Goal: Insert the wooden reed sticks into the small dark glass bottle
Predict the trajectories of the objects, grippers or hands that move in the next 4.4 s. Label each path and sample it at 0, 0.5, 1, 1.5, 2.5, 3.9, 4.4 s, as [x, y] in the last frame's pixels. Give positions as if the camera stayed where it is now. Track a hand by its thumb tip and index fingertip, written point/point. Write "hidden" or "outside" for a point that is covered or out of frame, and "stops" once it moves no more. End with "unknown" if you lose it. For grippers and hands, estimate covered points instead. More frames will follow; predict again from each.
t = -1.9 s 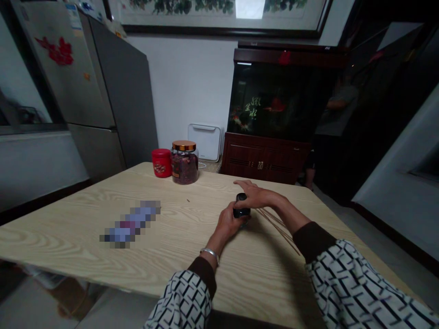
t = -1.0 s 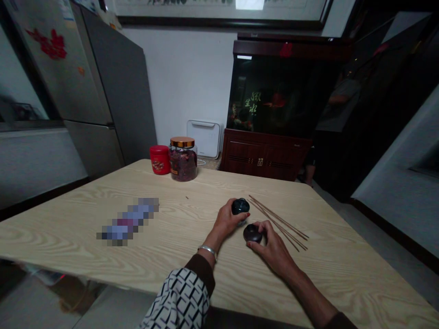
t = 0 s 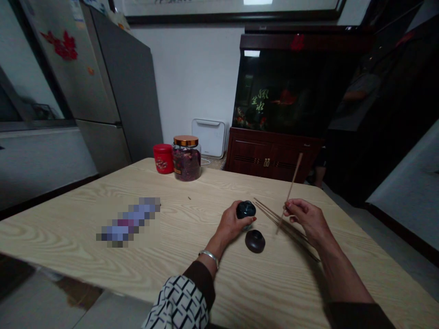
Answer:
thin wooden reed stick: [289, 193] [278, 170] [261, 178] stops
thin wooden reed stick: hidden hidden hidden [281, 218] [294, 174] [265, 179] [265, 179]
thin wooden reed stick: hidden hidden hidden hidden hidden [288, 206] [302, 176]
right hand: [286, 204]/[286, 206] [265, 183]/[267, 184] [269, 192]/[269, 195] [283, 217]/[283, 220] [283, 181]/[286, 182] [288, 203]/[288, 204] [287, 181]/[292, 179]

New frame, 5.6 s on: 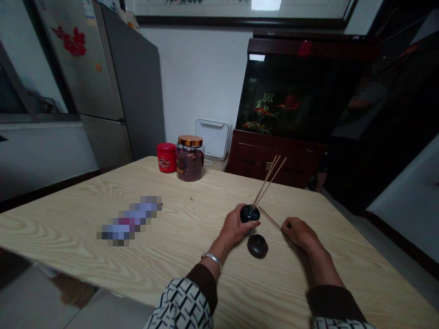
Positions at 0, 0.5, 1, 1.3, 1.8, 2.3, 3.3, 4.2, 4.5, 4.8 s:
thin wooden reed stick: [283, 229] [313, 192] [288, 178] [258, 182] [258, 182] [258, 182] [258, 182] hidden hidden hidden
thin wooden reed stick: hidden hidden hidden hidden [282, 232] [288, 217] [280, 177] hidden hidden hidden
thin wooden reed stick: hidden hidden hidden hidden hidden [280, 237] [280, 237] [282, 226] [303, 186] [293, 174]
right hand: [285, 228]/[284, 231] [307, 196]/[309, 194] [277, 185]/[281, 183] [274, 201]/[273, 201] [285, 232]/[284, 233] [289, 217]/[290, 220] [273, 185]/[275, 185] [284, 224]/[285, 229] [299, 191]/[301, 190] [282, 182]/[283, 180]

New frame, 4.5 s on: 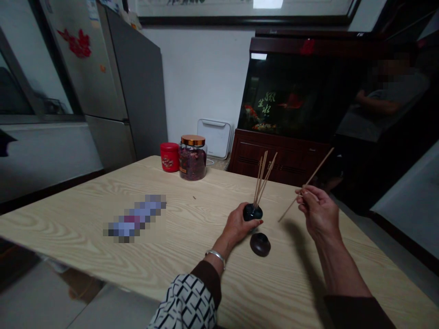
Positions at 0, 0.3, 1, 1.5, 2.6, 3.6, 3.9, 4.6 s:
thin wooden reed stick: [306, 185] [295, 173] [268, 180] [268, 180] hidden hidden hidden hidden
left hand: [262, 222]/[253, 207] [262, 222]/[253, 206] [261, 222]/[253, 207] [262, 222]/[252, 206] [246, 217]/[247, 208] [271, 192]/[259, 118] [252, 210]/[244, 152] [253, 206]/[244, 191]
right hand: [302, 190]/[304, 189] [284, 180]/[286, 178] [266, 210]/[265, 211] [273, 220]/[268, 223] unknown

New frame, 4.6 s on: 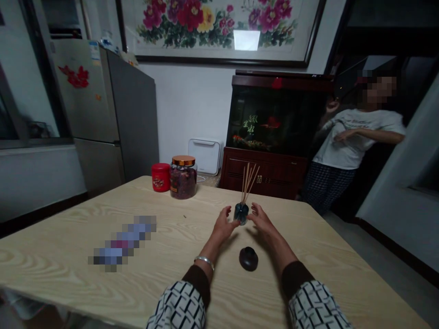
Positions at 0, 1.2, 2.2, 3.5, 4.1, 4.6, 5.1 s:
round dark bottle lid: [248, 259] [248, 259] [256, 241] [238, 219] [240, 215] stops
left hand: [240, 221]/[232, 207] [246, 237]/[239, 221] [245, 238]/[238, 221] [244, 238]/[238, 220] [244, 238]/[239, 220] [244, 238]/[239, 221] [236, 236]/[232, 214]
right hand: [247, 214]/[250, 202] [272, 187]/[269, 196] [247, 250]/[246, 232] [230, 209]/[237, 200] [236, 219]/[235, 200] [242, 224]/[235, 210] [237, 222]/[236, 210]

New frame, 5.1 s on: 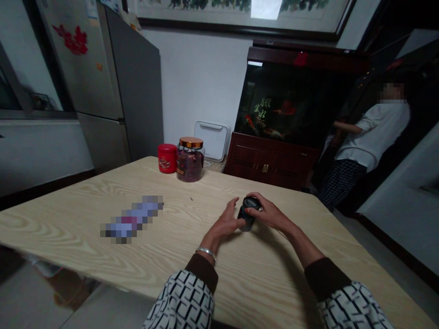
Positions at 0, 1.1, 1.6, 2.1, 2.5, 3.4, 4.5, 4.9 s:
round dark bottle lid: [252, 203] [266, 211] [266, 211] [252, 203] [252, 202] [266, 193] [258, 242] [258, 242]
thin wooden reed stick: hidden hidden hidden hidden hidden hidden [281, 224] [291, 190]
left hand: [245, 222]/[241, 199] [237, 142]/[241, 193] [239, 189]/[238, 220] [258, 223]/[251, 213] [256, 224]/[251, 211] [256, 224]/[249, 209] stops
right hand: [247, 208]/[246, 196] [367, 159]/[343, 210] [311, 191]/[298, 222] [241, 202]/[255, 200] [245, 208]/[244, 185] [260, 203]/[263, 190] [288, 228]/[286, 230] [287, 199]/[286, 201]

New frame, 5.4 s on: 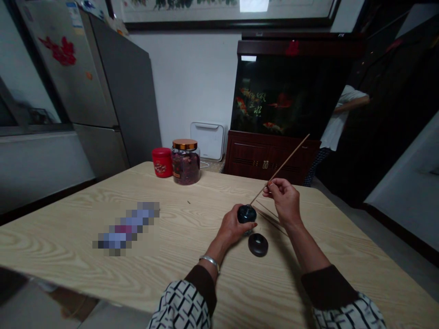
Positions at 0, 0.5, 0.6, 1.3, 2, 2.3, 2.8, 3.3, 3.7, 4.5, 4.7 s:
thin wooden reed stick: [279, 171] [259, 182] [259, 182] [259, 182] [259, 182] [259, 182] [259, 182] [259, 182] [259, 182] hidden hidden
thin wooden reed stick: hidden hidden [285, 223] [302, 175] [258, 181] [258, 181] [258, 181] [258, 181] [258, 181] hidden hidden
thin wooden reed stick: hidden hidden hidden hidden hidden [284, 227] [288, 212] [293, 182] [265, 187] hidden hidden
thin wooden reed stick: hidden hidden hidden hidden hidden hidden hidden hidden hidden [283, 225] [301, 199]
right hand: [268, 182]/[269, 184] [283, 208]/[282, 209] [289, 217]/[287, 220] [289, 185]/[290, 186] [273, 208]/[272, 210] [285, 226]/[283, 228] [288, 213]/[286, 212] [287, 185]/[288, 185] [265, 192]/[263, 192] [286, 223]/[284, 224] [301, 206]/[300, 201]

